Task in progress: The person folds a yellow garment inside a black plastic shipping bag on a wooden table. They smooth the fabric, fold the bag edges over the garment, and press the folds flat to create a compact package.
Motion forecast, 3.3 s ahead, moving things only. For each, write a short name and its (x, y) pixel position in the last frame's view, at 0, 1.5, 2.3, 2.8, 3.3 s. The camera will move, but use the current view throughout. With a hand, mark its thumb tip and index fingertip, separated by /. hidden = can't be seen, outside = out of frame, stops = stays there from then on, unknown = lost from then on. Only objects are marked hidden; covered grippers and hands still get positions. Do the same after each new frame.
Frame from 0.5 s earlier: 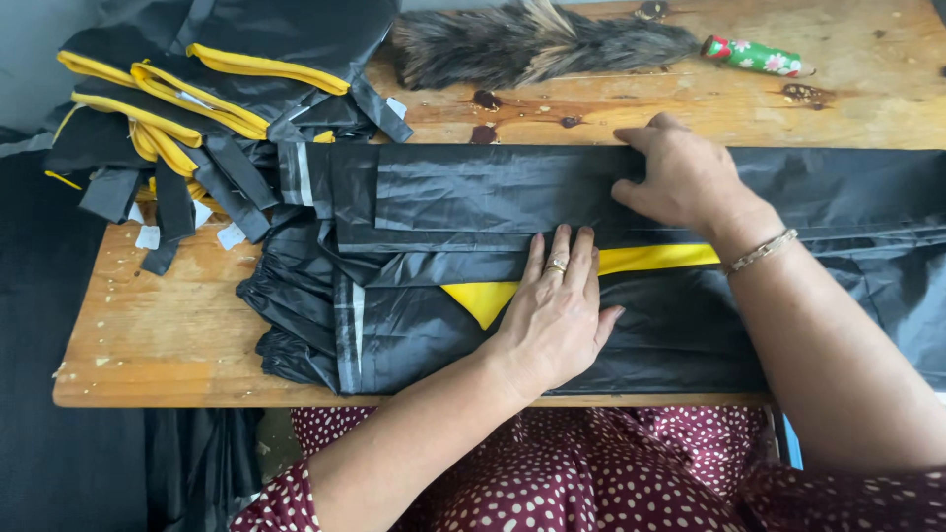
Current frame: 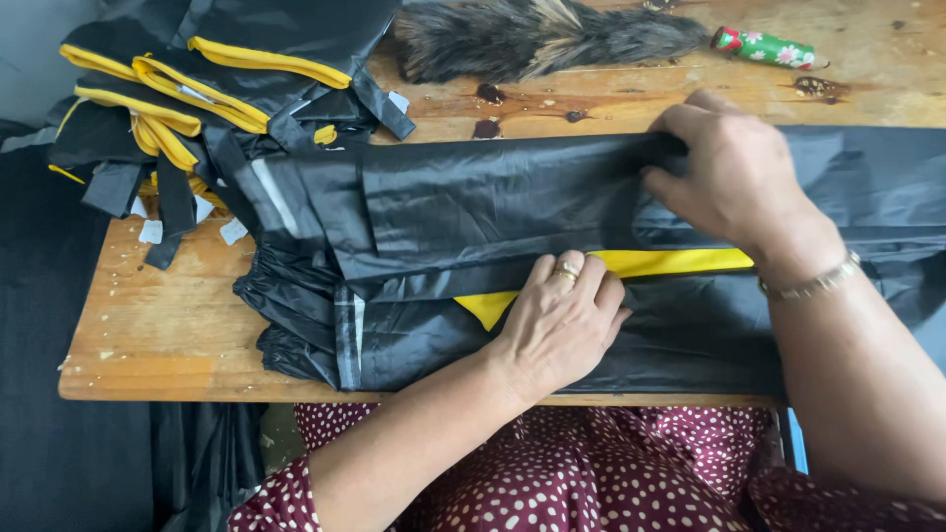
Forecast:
black rain garment with yellow trim and reflective stripe: (636, 259) (614, 274) (598, 261) (564, 245) (566, 237)
left hand: (628, 308)/(605, 289) (651, 361)/(623, 372) (549, 214)/(524, 211) (578, 190)/(563, 187) (628, 210)/(632, 173)
right hand: (651, 177)/(658, 134) (656, 303)/(627, 267) (719, 295)/(666, 240) (624, 258)/(596, 208) (651, 222)/(637, 201)

